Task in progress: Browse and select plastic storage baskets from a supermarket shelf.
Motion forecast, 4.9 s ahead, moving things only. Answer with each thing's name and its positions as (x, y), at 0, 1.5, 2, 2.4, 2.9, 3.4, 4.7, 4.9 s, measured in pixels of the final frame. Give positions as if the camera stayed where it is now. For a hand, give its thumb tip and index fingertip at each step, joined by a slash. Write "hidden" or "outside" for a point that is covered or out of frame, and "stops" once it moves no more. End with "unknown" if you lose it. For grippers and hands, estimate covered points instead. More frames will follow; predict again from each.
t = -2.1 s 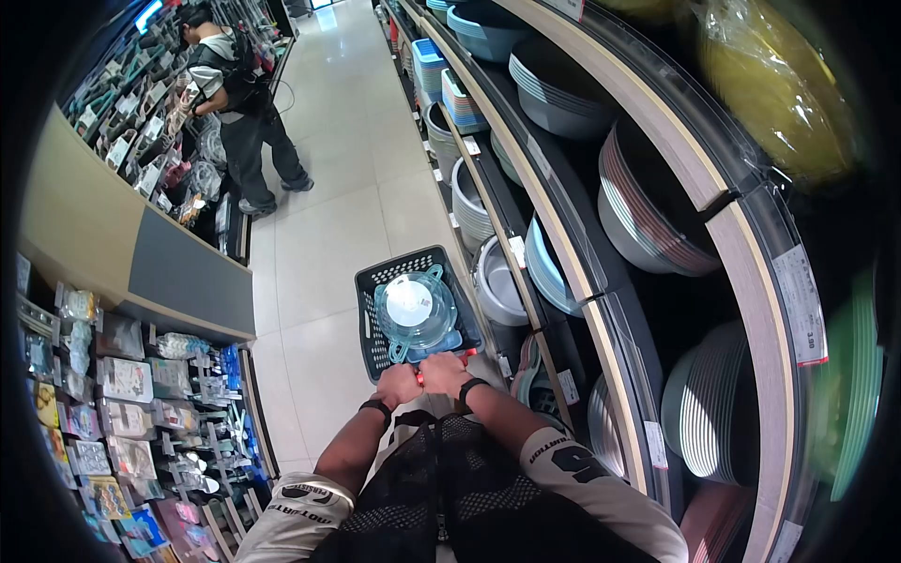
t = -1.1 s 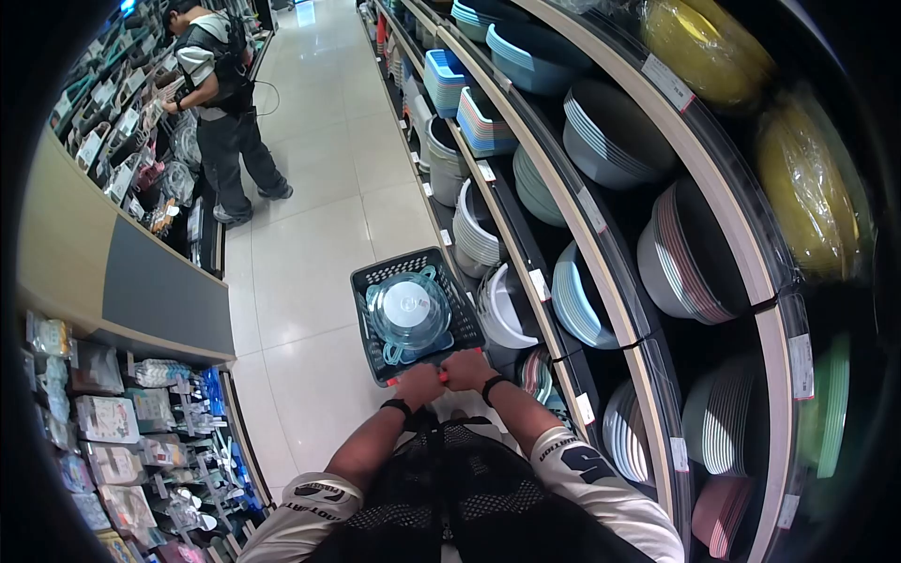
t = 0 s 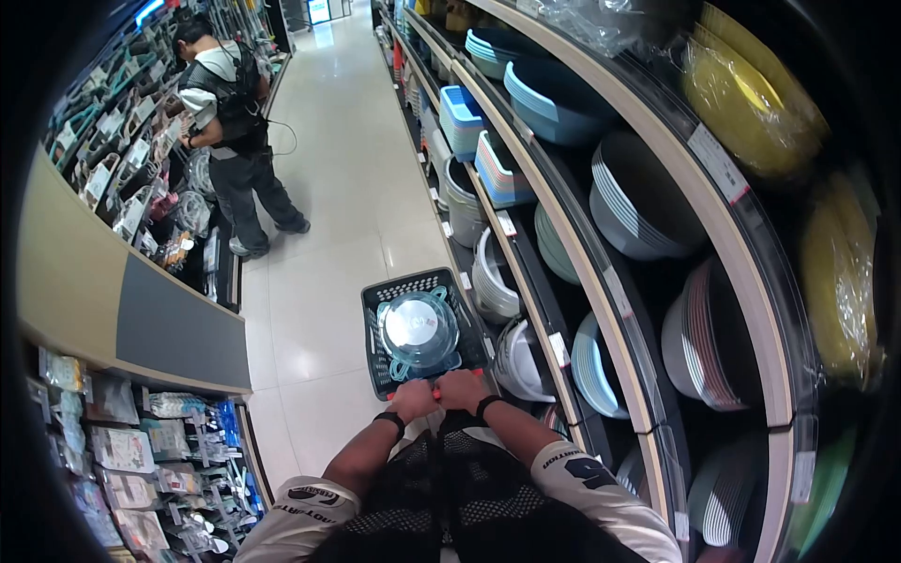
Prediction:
black shopping cart with red handle: (421, 331) (423, 274) (414, 252) (401, 231) (396, 221) (395, 197) (413, 161) (419, 161)
left hand: (436, 400)/(427, 397) (415, 346)/(407, 345) (413, 319)/(406, 319) (409, 294)/(402, 294) (408, 277)/(401, 277) (400, 249)/(395, 251) (390, 212)/(387, 214) (391, 210)/(387, 212)
right hand: (442, 398)/(444, 393) (427, 341)/(427, 340) (421, 318)/(424, 315) (415, 291)/(419, 289) (413, 276)/(416, 272) (406, 250)/(411, 248) (397, 207)/(399, 207) (399, 206)/(401, 207)

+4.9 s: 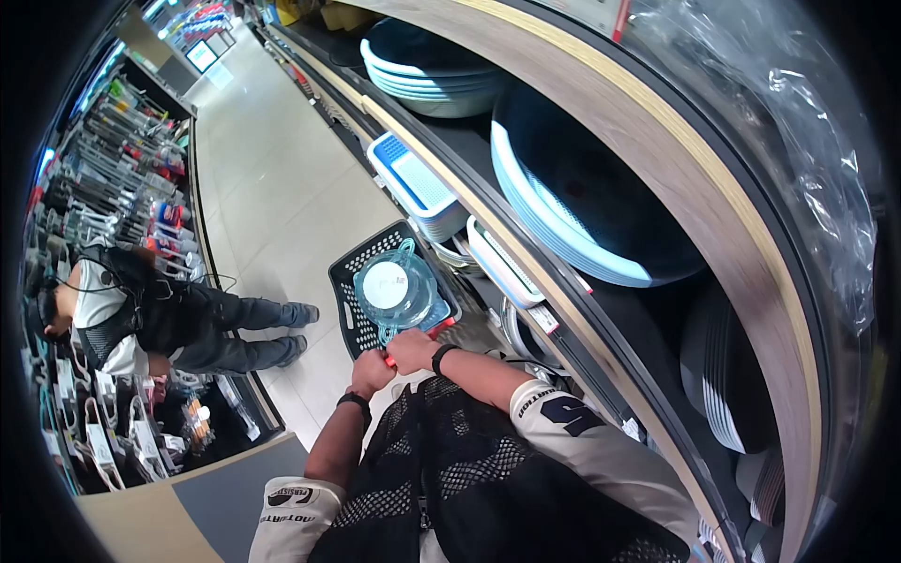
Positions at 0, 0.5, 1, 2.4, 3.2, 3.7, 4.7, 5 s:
black shopping cart with red handle: (394, 290) (391, 285) (369, 273) (346, 273) (303, 200) stops
light blue perforated plastic basket: (414, 176) (414, 176) (414, 176) (390, 163) (340, 208) (329, 213) (310, 248) (313, 256)
left hand: (394, 364)/(390, 363) (392, 362)/(387, 360) (386, 343)/(381, 342) (381, 337)/(379, 334) (241, 274)/(279, 259) (268, 264)/(283, 247) (235, 299)/(252, 286) (245, 304)/(245, 287)
right hand: (404, 364)/(404, 358) (401, 358)/(401, 354) (392, 340)/(392, 334) (388, 205)/(401, 199) (328, 298)/(315, 278) (289, 302)/(275, 279) (401, 252)/(399, 253) (403, 259)/(398, 252)

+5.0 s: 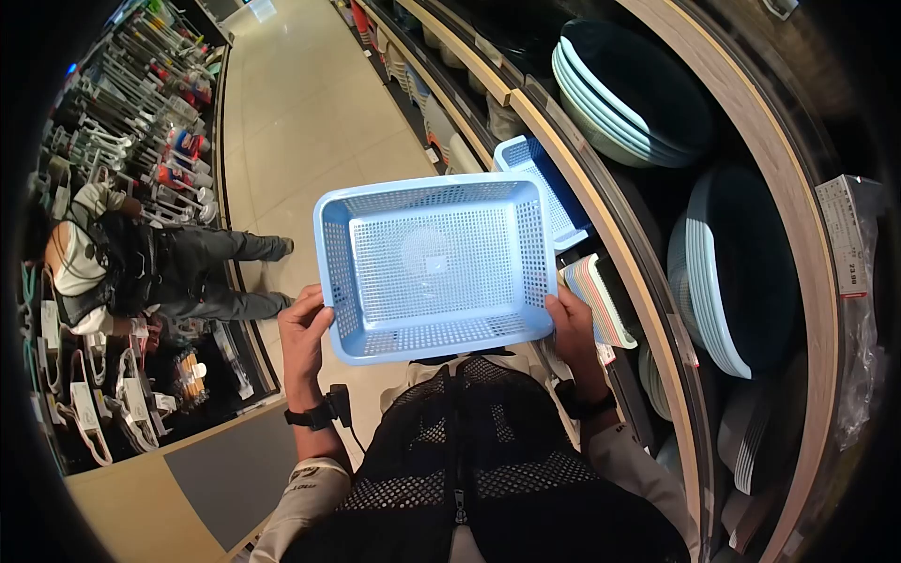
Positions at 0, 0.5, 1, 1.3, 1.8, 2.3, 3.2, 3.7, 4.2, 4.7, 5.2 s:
light blue perforated plastic basket: (434, 266) (441, 275) (450, 303) (427, 296) (425, 281) (439, 282) (429, 286) (435, 283) (430, 294) (423, 284) (437, 289)
left hand: (334, 310)/(333, 287) (353, 334)/(341, 319) (348, 322)/(331, 322) (321, 307)/(307, 293) (311, 304)/(316, 271) (334, 300)/(326, 268) (341, 301)/(354, 294) (340, 307)/(348, 292) (343, 362)/(334, 289) (336, 321)/(334, 317) (372, 321)/(364, 298)
right hand: (547, 297)/(537, 285) (573, 292)/(552, 285) (546, 312)/(539, 292) (536, 301)/(516, 285) (528, 291)/(520, 266) (537, 289)/(533, 262) (531, 306)/(533, 257) (537, 276)/(530, 249) (517, 288)/(502, 279) (524, 289)/(523, 304) (510, 271)/(515, 264)

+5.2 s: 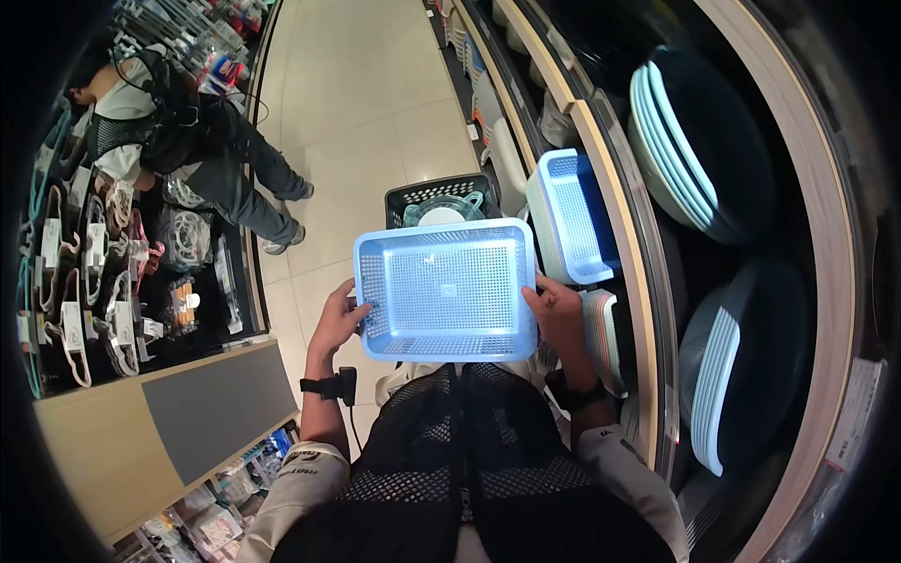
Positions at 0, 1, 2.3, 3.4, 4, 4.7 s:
light blue perforated plastic basket: (445, 290) (421, 207) (438, 199) stops
light blue perforated plastic basket: (580, 215) (580, 215) (580, 214) (585, 213) (567, 222) (439, 232)
left hand: (370, 306)/(368, 280) (391, 233)/(387, 223) (406, 274)/(405, 265) (556, 270)/(567, 249) (507, 210)/(507, 187) (335, 246)/(350, 215)
right hand: (524, 293)/(532, 285) (496, 320)/(506, 309) (586, 273)/(557, 278) (605, 274)/(594, 270) (564, 294)/(552, 295) (546, 310)/(530, 297)

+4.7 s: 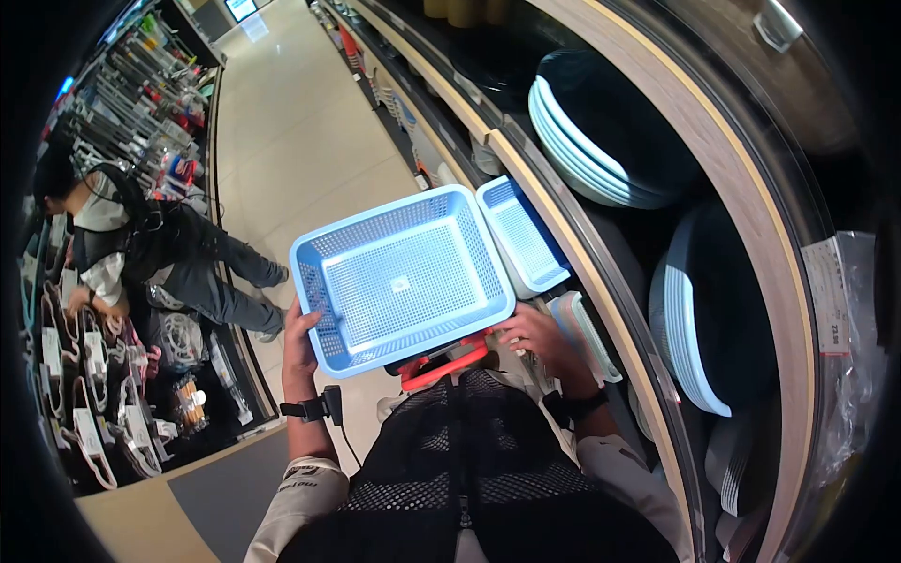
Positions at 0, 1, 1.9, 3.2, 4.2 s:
light blue perforated plastic basket: (401, 281) (406, 297) (411, 292) (408, 283) (417, 299)
left hand: (316, 314)/(323, 285) (319, 309)/(322, 298) (327, 304)/(320, 289) (327, 319)/(313, 318) (322, 304)/(320, 283)
right hand: (513, 322)/(498, 316) (506, 307)/(502, 313) (508, 305)/(506, 282) (522, 302)/(505, 294) (513, 304)/(511, 281)

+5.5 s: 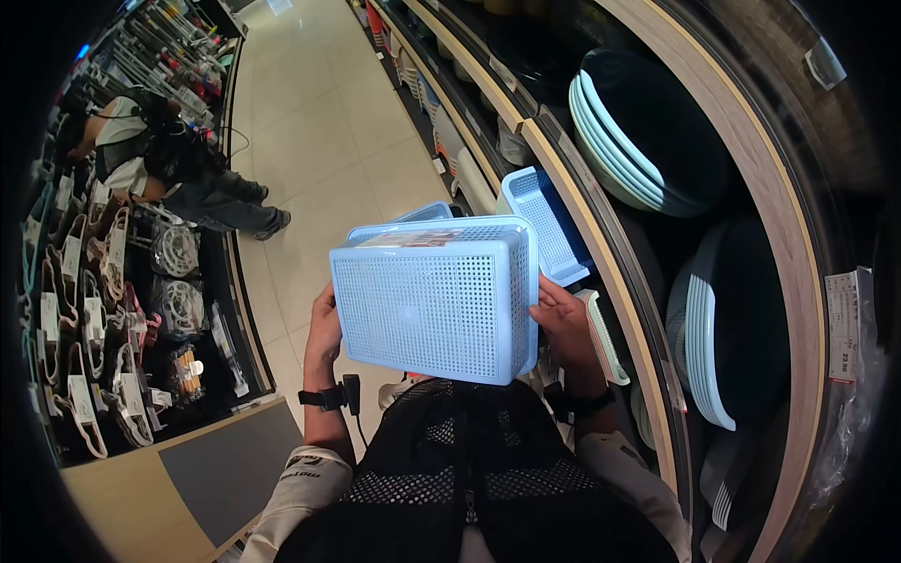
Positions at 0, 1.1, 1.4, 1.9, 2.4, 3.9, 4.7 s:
black shopping cart with red handle: (428, 282) (428, 282) (428, 282) (428, 282) (428, 282) (428, 282) (415, 261)
light blue perforated plastic basket: (434, 300) (437, 298) (422, 288) (415, 311) (426, 318) (407, 256) (415, 243)
left hand: (357, 292)/(360, 279) (339, 297)/(342, 277) (331, 285)/(335, 270) (317, 312)/(315, 308) (336, 304)/(341, 297) (361, 298)/(359, 277) (378, 271)/(367, 257)
right hand: (530, 308)/(528, 272) (524, 300)/(515, 291) (516, 295)/(508, 280) (542, 271)/(498, 279) (532, 278)/(506, 285) (469, 304)/(476, 285) (478, 324)/(484, 315)

